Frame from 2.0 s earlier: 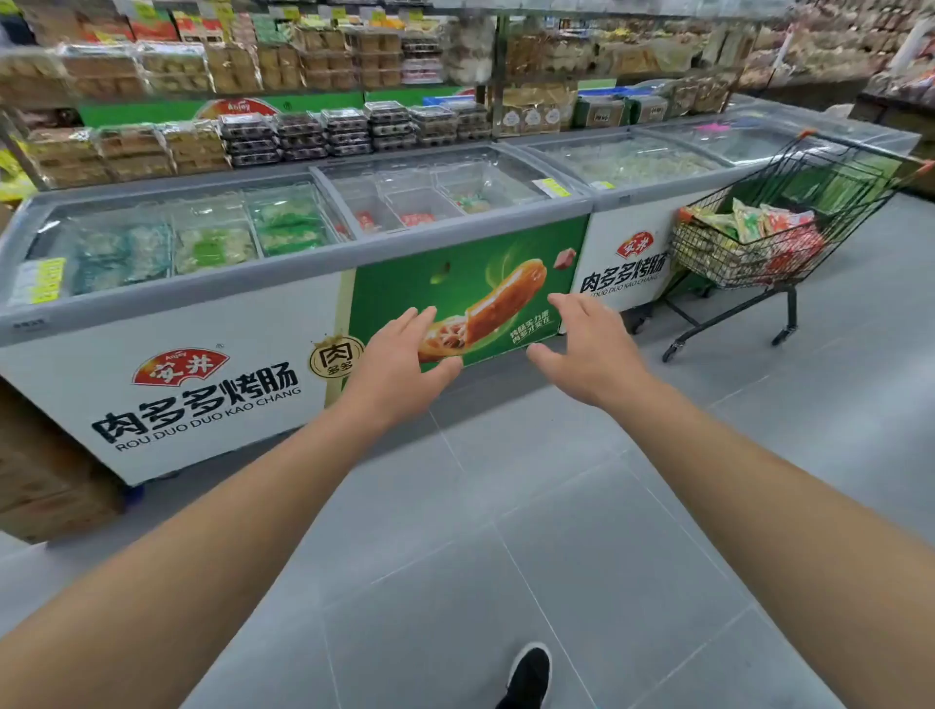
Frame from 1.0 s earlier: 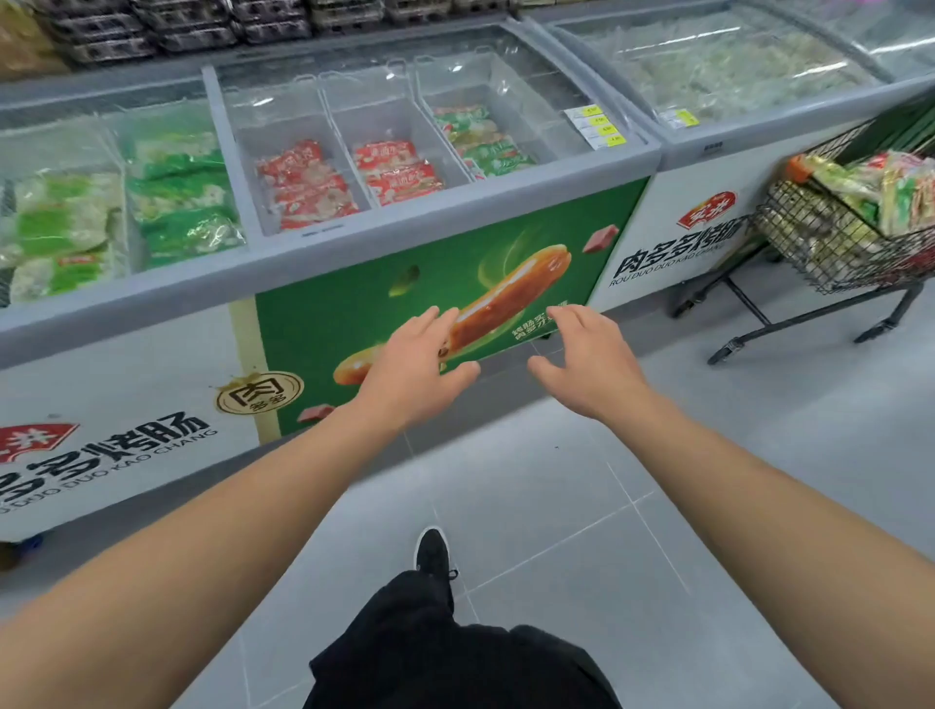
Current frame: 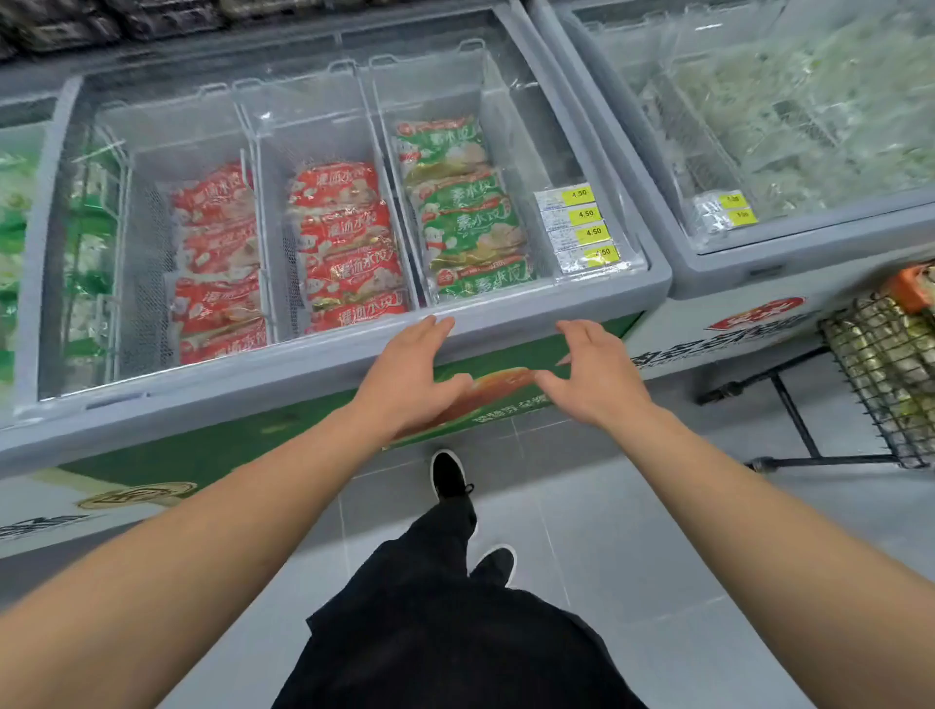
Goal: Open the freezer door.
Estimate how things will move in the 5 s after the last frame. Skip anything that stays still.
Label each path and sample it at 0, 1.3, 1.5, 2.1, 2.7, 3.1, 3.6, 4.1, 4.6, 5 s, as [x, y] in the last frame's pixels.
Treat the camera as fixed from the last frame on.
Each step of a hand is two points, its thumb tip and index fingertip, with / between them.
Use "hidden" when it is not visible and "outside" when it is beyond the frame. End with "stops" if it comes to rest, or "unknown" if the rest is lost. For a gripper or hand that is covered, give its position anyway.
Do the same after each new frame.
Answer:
sliding glass freezer door: [336, 212] [408, 163] [411, 164] [421, 151] [280, 166] [246, 190] [258, 214] [151, 225] outside outside
left hand: [468, 376]/[450, 314] [609, 158]/[598, 144] [607, 157]/[596, 150] [611, 155]/[598, 149] [489, 187]/[483, 174] [427, 258]/[397, 227] [458, 281]/[391, 242] [361, 304]/[296, 271] [238, 330]/[173, 297] [142, 353]/[78, 321]
right hand: [536, 370]/[561, 324] [634, 253]/[618, 198] [634, 252]/[618, 196] [632, 258]/[618, 198] [514, 281]/[495, 228] [456, 249]/[436, 186] [433, 262]/[413, 198] [335, 281]/[316, 217] [207, 306]/[192, 239] [112, 332]/[100, 261]

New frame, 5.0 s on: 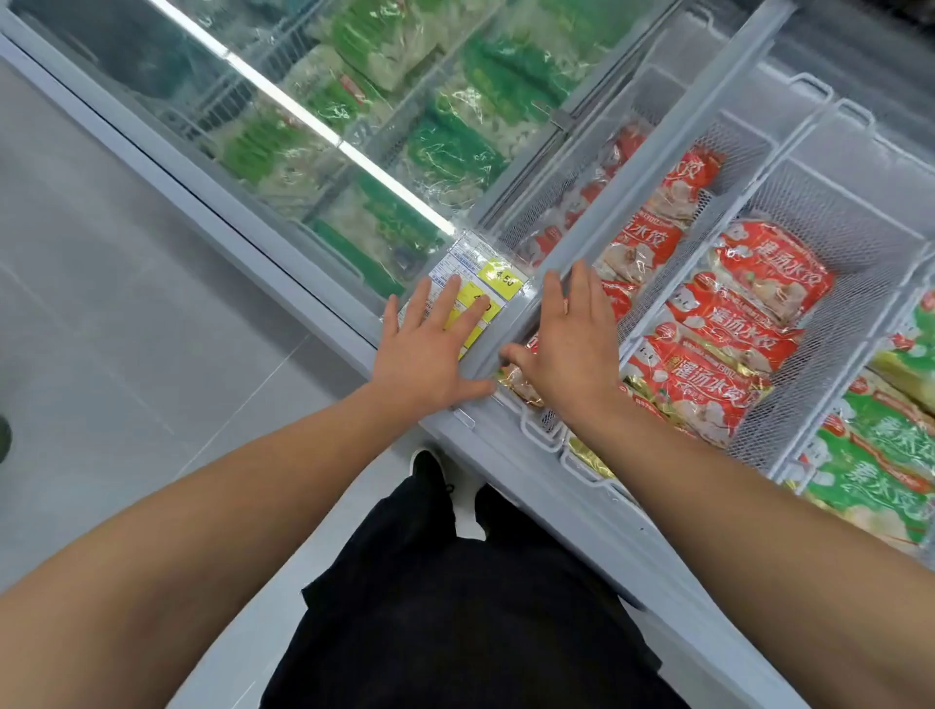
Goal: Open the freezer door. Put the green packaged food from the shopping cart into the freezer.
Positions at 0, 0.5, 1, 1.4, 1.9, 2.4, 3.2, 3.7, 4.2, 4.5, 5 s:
sliding glass freezer door: [380, 132] [264, 43] [217, 56] [389, 168] hidden hidden hidden hidden hidden hidden hidden
left hand: [499, 382]/[482, 292] [429, 327]/[417, 242] [412, 310]/[416, 246] [566, 532]/[614, 473] outside outside outside outside outside outside outside
right hand: [500, 343]/[558, 264] [432, 288]/[484, 212] [452, 336]/[495, 287] [572, 610]/[633, 595] outside outside outside outside outside outside outside

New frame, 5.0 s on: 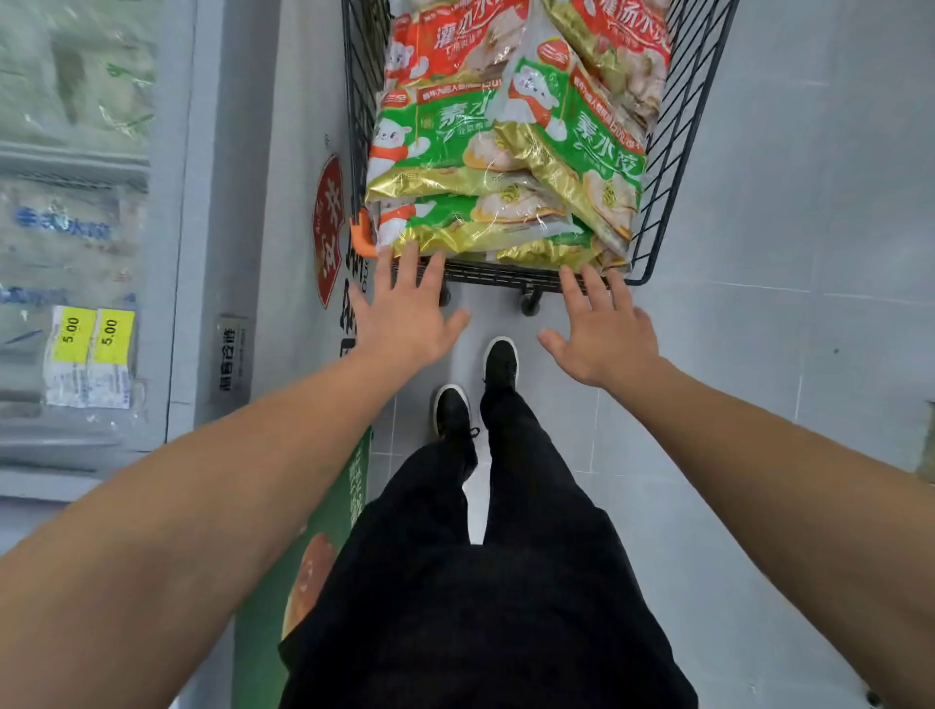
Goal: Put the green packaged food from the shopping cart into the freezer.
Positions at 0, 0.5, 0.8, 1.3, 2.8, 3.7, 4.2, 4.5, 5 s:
black wire shopping cart: [526, 110] [541, 202] [539, 283] [536, 372] [508, 476] [467, 487] stops
green dumpling bag: [573, 139] [573, 139] [573, 139] [573, 139] [573, 139] [556, 469] [520, 510] [499, 522] [420, 532]
left hand: [466, 305]/[437, 247] [474, 449]/[448, 386] [484, 528]/[455, 466] [472, 633]/[450, 576] outside/[433, 680] [471, 651]/[456, 617] [479, 637]/[474, 652] [458, 634]/[422, 596] outside
right hand: [542, 327]/[567, 265] [545, 481]/[576, 409] [542, 559]/[588, 492] [536, 671]/[579, 601] outside/[556, 665] [572, 691]/[576, 644] [590, 611]/[609, 558] [574, 585]/[564, 596] [487, 655]/[491, 651]

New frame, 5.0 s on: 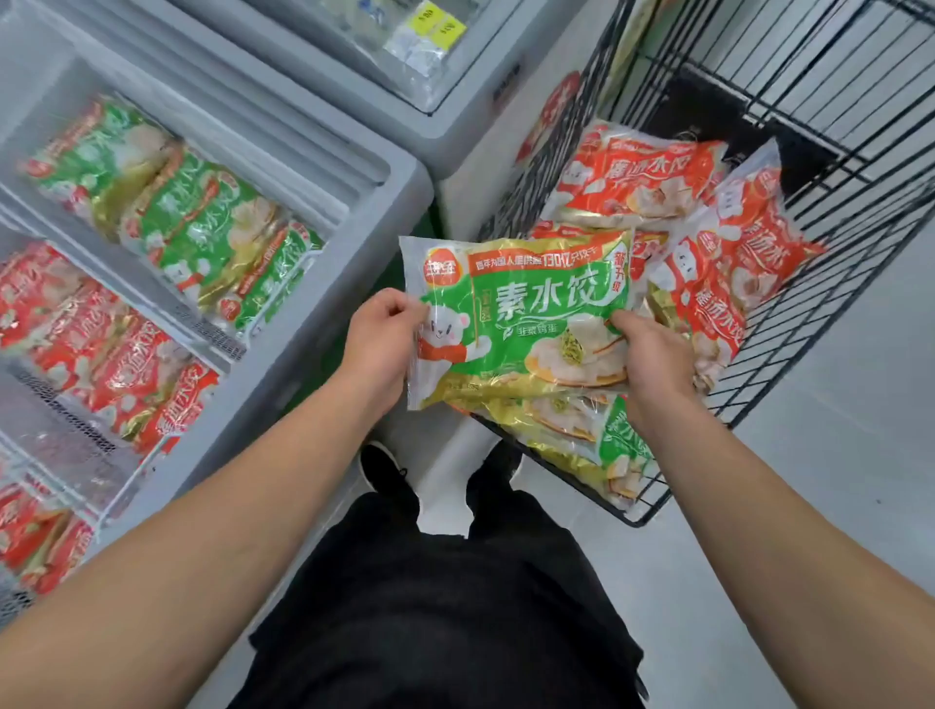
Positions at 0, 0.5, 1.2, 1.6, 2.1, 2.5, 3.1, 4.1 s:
green dumpling bag: [519, 314] [203, 279] [208, 251] [261, 279] [243, 280] [251, 278] stops
green dumpling bag: [577, 424] [577, 424] [577, 424] [577, 424] [577, 424] [577, 424] [577, 424] [583, 359]
left hand: [427, 314]/[424, 319] [81, 332]/[80, 332] [127, 303]/[126, 293] [197, 305]/[202, 299] [181, 301]/[187, 303] [157, 305]/[166, 296] [442, 373]/[446, 353] [521, 321]/[515, 314]
right hand: [598, 317]/[596, 325] [218, 216]/[213, 233] [207, 164]/[207, 180] [254, 227]/[264, 240] [238, 242]/[261, 246] [223, 267]/[231, 251] [544, 420]/[553, 405] [643, 423]/[638, 421]

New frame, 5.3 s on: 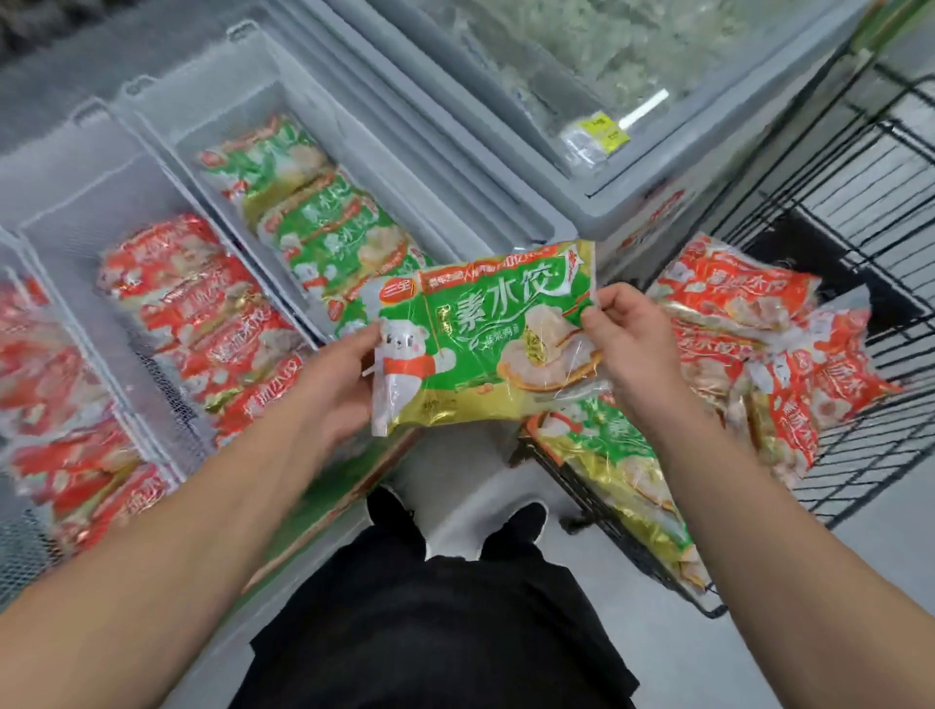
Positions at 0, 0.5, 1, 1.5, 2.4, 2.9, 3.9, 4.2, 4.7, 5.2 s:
green dumpling bag: [486, 336] [291, 301] [304, 239] [320, 236] stops
green dumpling bag: [606, 453] [606, 453] [606, 453] [606, 453] [606, 453] [606, 453] [626, 450] [636, 467] [647, 441] [411, 353]
left hand: [392, 330]/[417, 338] [173, 338]/[175, 336] [231, 255]/[235, 257] [276, 256]/[282, 252] [294, 305]/[294, 298] [522, 393]/[524, 385] [587, 402]/[582, 391] [573, 419]/[569, 414] [574, 397]/[576, 404] [308, 364]/[315, 361]
right hand: [582, 314]/[578, 315] [366, 249]/[364, 257] [347, 178]/[349, 179] [343, 217]/[357, 214] [380, 300]/[391, 280] [605, 448]/[617, 429] [680, 488]/[678, 500] [705, 510]/[699, 512] [736, 463]/[719, 464] [508, 315]/[499, 319]

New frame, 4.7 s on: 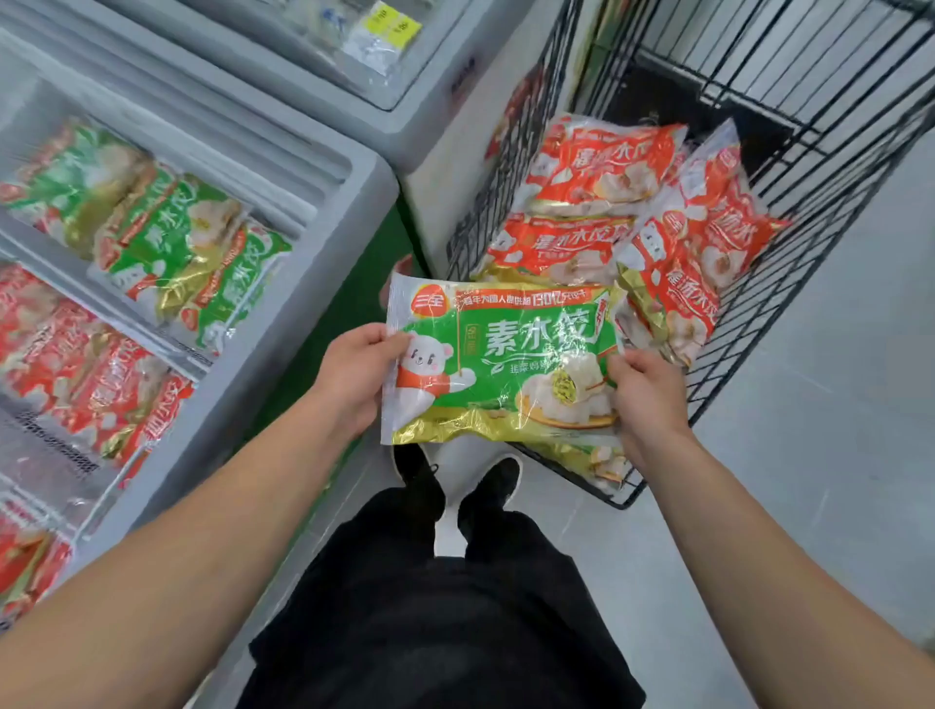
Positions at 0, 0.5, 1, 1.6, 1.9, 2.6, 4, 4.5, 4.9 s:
green dumpling bag: [504, 361] [204, 348] outside outside [39, 181] outside [55, 229] hidden hidden
green dumpling bag: [592, 460] [592, 460] [592, 460] [592, 460] [592, 460] [592, 460] [592, 460] [588, 396] [569, 378]
left hand: [412, 340]/[416, 346] [75, 401]/[88, 394] outside outside [30, 217]/[37, 224] outside/[6, 237] [459, 383]/[456, 358] [528, 378]/[529, 386] [514, 358]/[499, 366]
right hand: [605, 355]/[591, 360] [278, 277]/[270, 285] [12, 231]/[21, 248] [8, 132]/[20, 119] [61, 159]/[79, 151] [68, 188]/[75, 162] [553, 444]/[572, 416] [602, 434]/[614, 418] [599, 414]/[609, 401]

